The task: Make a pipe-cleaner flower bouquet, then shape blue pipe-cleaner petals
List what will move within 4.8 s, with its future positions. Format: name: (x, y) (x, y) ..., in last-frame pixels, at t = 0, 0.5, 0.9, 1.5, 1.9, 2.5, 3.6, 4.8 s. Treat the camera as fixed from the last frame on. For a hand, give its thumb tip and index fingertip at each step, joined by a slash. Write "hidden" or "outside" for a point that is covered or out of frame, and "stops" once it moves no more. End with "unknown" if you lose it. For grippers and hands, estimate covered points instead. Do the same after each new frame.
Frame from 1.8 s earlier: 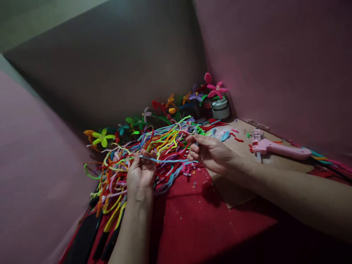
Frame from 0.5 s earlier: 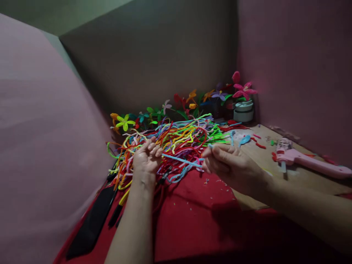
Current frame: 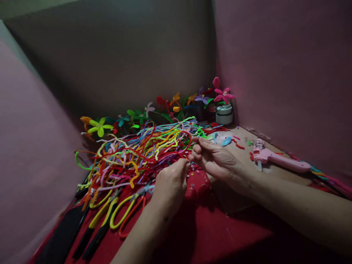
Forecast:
light blue pipe cleaner: (190, 164) (199, 163) (182, 153) (190, 150) (171, 150) stops
left hand: (188, 167)/(192, 167) (193, 172)/(196, 176) (176, 162)/(178, 167) (196, 160)/(196, 158) (191, 160)/(189, 158) (193, 160)/(188, 157) (184, 155)/(181, 158) (184, 156)/(183, 163)
right hand: (199, 139)/(194, 140) (203, 139)/(204, 136) (201, 134)/(197, 129) (197, 142)/(196, 140) (189, 154)/(183, 155) (189, 157)/(183, 161) (186, 159)/(180, 166) (185, 169)/(188, 173)

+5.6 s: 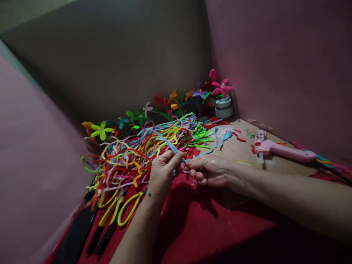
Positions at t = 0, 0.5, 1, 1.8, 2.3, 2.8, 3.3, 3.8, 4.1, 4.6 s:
light blue pipe cleaner: (174, 148) (172, 151) (173, 160) (172, 155) (174, 153) (176, 153) (176, 155) (180, 155) (180, 155) (185, 156)
left hand: (183, 154)/(182, 163) (182, 154)/(176, 166) (169, 150)/(169, 150) (153, 142)/(158, 145) (177, 153)/(180, 159) (184, 155)/(184, 161) (183, 155)/(180, 158) (187, 157)/(183, 161) (186, 157)/(185, 161) (185, 156)/(184, 157)
right hand: (185, 165)/(187, 168) (184, 169)/(189, 176) (184, 177)/(190, 180) (182, 173)/(188, 177) (184, 172)/(190, 176) (184, 163)/(186, 175) (185, 168)/(186, 170) (187, 168)/(191, 171) (188, 167)/(190, 169) (188, 164)/(190, 166)

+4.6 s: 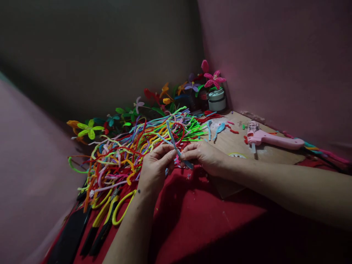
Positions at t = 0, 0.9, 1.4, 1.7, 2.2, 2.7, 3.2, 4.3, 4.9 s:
light blue pipe cleaner: (178, 151) (179, 154) (174, 166) (176, 159) (180, 148) (174, 153) (179, 149) (185, 169) (183, 170)
left hand: (177, 151)/(177, 152) (180, 159)/(181, 161) (180, 159)/(176, 166) (178, 152)/(175, 157) (177, 156)/(176, 161) (173, 150)/(172, 158) (177, 155)/(178, 159) (180, 161)/(177, 168) (179, 156)/(176, 160)
right hand: (181, 159)/(183, 161) (184, 164)/(184, 166) (185, 159)/(185, 164) (183, 155)/(183, 160) (178, 158)/(181, 161) (177, 157)/(178, 163) (180, 155)/(182, 162) (179, 166)/(180, 168) (179, 164)/(184, 170)

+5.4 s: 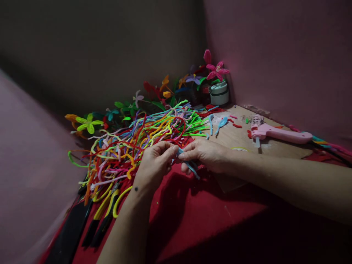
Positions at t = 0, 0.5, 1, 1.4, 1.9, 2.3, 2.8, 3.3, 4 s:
light blue pipe cleaner: (187, 163) (179, 152) (178, 152) (178, 152) (183, 155) (189, 137) (190, 135) (190, 139) (186, 144)
left hand: (179, 147)/(178, 154) (174, 146)/(172, 151) (176, 144)/(175, 149) (175, 143)/(174, 148) (181, 145)/(182, 148) (195, 155)/(191, 161) (183, 156)/(180, 166) (190, 163)/(185, 165) (178, 162)/(183, 156)
right hand: (179, 157)/(183, 166) (179, 158)/(181, 165) (178, 160)/(183, 167) (177, 159)/(184, 169) (181, 155)/(184, 157) (186, 135)/(189, 137) (187, 135)/(189, 134) (188, 138)/(190, 135) (186, 142)/(187, 140)

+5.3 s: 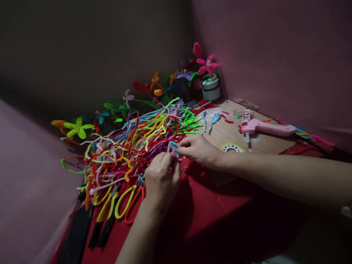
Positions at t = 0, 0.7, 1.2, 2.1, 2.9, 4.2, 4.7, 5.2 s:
light blue pipe cleaner: (173, 147) (174, 145) (173, 148) (174, 149) (180, 145) (172, 149) stops
left hand: (176, 161)/(177, 165) (173, 158)/(160, 147) (178, 159)/(175, 162) (179, 161)/(174, 151) (184, 163)/(180, 156) (172, 155)/(171, 155) (175, 156)/(173, 158) (179, 157)/(174, 157)
right hand: (178, 151)/(182, 158) (178, 146)/(182, 152) (177, 153)/(182, 158) (175, 149)/(179, 154) (178, 144)/(184, 149) (174, 152)/(178, 153) (176, 150)/(178, 152) (177, 155)/(179, 159)

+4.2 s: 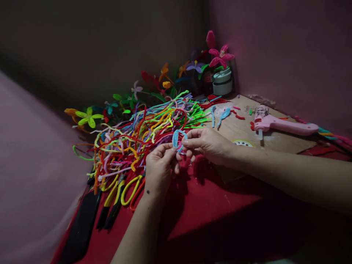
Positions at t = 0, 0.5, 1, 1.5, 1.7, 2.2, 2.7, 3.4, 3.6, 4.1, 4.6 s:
light blue pipe cleaner: (179, 141) (179, 139) (181, 140) (186, 146) (188, 146) (187, 147) (189, 150) (187, 149) (186, 148) (183, 152) (181, 155)
left hand: (179, 147)/(178, 148) (182, 148)/(179, 150) (186, 150)/(181, 150) (186, 149)/(187, 151) (188, 152)/(188, 154) (186, 153)/(185, 158) (183, 154)/(183, 155) (193, 157)/(191, 151) (193, 152)/(193, 159) (187, 157)/(185, 165) (187, 160)/(187, 168)
right hand: (182, 144)/(185, 146) (183, 142)/(186, 144) (184, 147)/(186, 151) (183, 134)/(186, 141) (183, 135)/(187, 142) (185, 134)/(188, 142) (182, 139)/(186, 146) (181, 138)/(186, 146) (181, 139)/(186, 146) (180, 142)/(184, 148) (180, 145)/(182, 149)

